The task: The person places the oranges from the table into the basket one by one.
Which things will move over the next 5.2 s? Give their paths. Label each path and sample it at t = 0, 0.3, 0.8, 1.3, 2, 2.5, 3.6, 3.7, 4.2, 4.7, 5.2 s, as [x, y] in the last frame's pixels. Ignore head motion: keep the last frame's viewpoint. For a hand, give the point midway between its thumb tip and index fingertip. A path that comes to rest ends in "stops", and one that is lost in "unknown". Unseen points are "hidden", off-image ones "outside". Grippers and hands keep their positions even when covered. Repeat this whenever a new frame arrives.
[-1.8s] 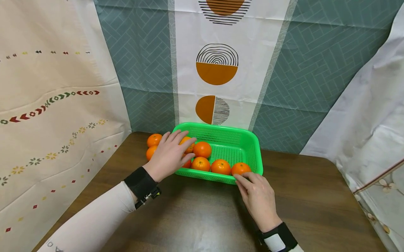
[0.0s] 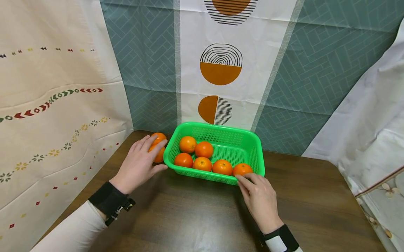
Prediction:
left hand: [163, 155] [159, 153] [158, 151] [160, 153] [162, 156] [161, 156] [159, 155] [158, 155] [157, 157] [154, 159] [153, 161]

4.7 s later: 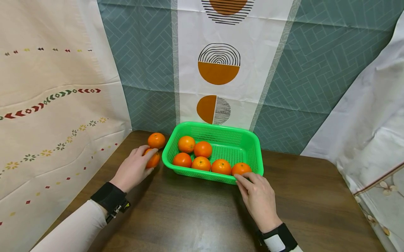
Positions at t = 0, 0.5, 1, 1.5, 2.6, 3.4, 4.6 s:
orange: [151, 157] [150, 159] [149, 158] [152, 155] [172, 153] [194, 148] [216, 143]
left hand: [153, 159] [151, 161] [151, 160] [153, 158] [173, 156] [196, 151] [218, 144]

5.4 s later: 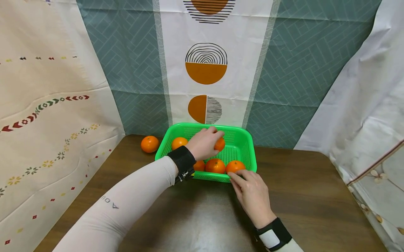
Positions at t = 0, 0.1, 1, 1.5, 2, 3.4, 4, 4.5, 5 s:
orange: [217, 143] [218, 143] [220, 145] [220, 148] [220, 149] [219, 153] stops
left hand: [220, 143] [220, 142] [224, 146] [224, 149] [223, 150] [223, 151] [224, 150] [225, 148] [223, 147]

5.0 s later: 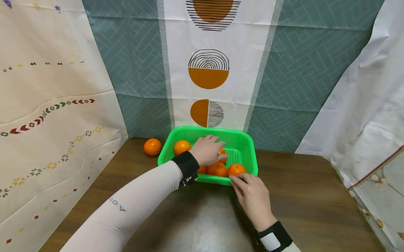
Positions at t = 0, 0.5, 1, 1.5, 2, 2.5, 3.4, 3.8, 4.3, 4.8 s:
left hand: [224, 150] [219, 152] [215, 152] [208, 153] [198, 149] [189, 146] [173, 139] [164, 137] [160, 135] [158, 135]

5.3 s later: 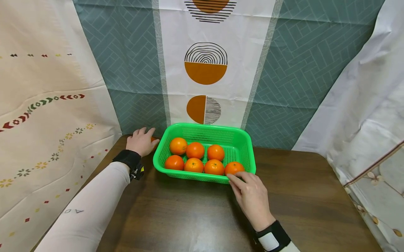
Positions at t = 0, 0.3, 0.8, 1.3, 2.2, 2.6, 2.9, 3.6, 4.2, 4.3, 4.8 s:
orange: [148, 143] [148, 143] [148, 143] [149, 142] [148, 143] [147, 143] [146, 142] [144, 134] [151, 129] [154, 128] [168, 126]

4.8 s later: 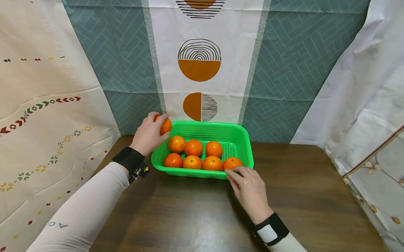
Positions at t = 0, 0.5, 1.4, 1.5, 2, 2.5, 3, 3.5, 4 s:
orange: [163, 125] [170, 125] [191, 127] [194, 127] [202, 128] [215, 130] [225, 133] [232, 138] [234, 143]
left hand: [166, 125] [174, 124] [194, 126] [197, 126] [206, 128] [218, 130] [228, 132] [235, 136] [236, 141]

